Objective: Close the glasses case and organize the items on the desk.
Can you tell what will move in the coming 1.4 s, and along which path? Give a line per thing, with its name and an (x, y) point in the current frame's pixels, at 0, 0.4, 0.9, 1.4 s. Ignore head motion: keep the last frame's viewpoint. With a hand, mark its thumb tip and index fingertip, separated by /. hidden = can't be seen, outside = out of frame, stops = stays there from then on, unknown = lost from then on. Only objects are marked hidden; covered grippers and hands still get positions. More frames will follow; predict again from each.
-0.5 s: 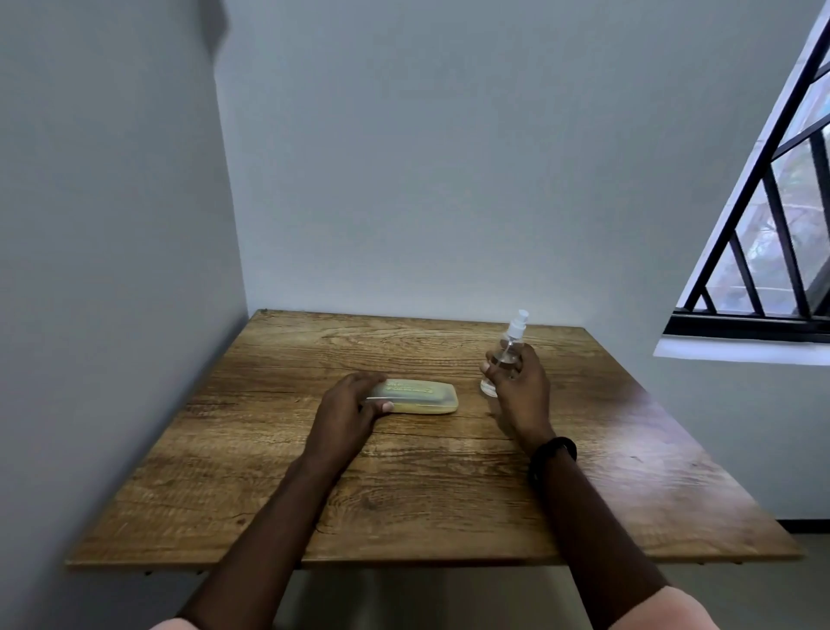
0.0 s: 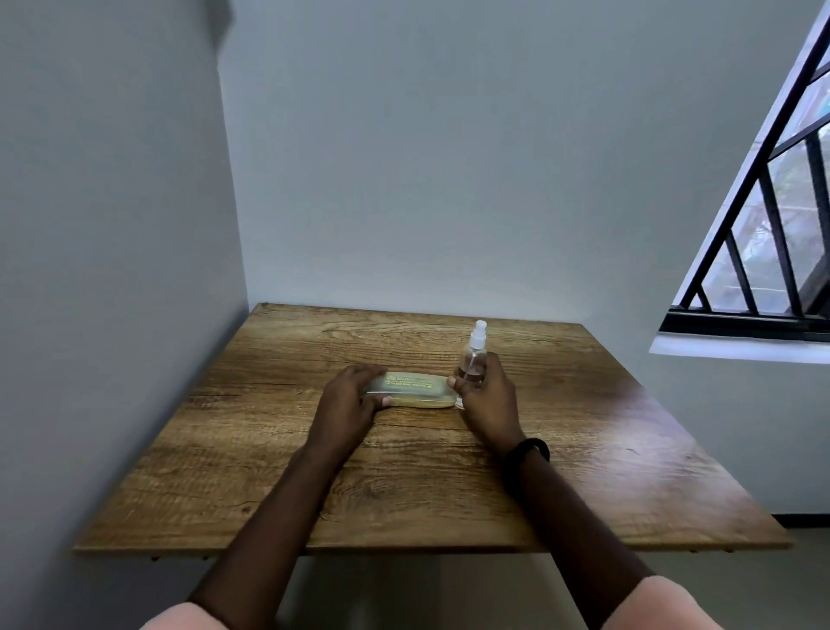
right hand: (450, 379)/(467, 361) (452, 380)/(466, 362) (452, 380)/(466, 361) (447, 375)/(515, 327)

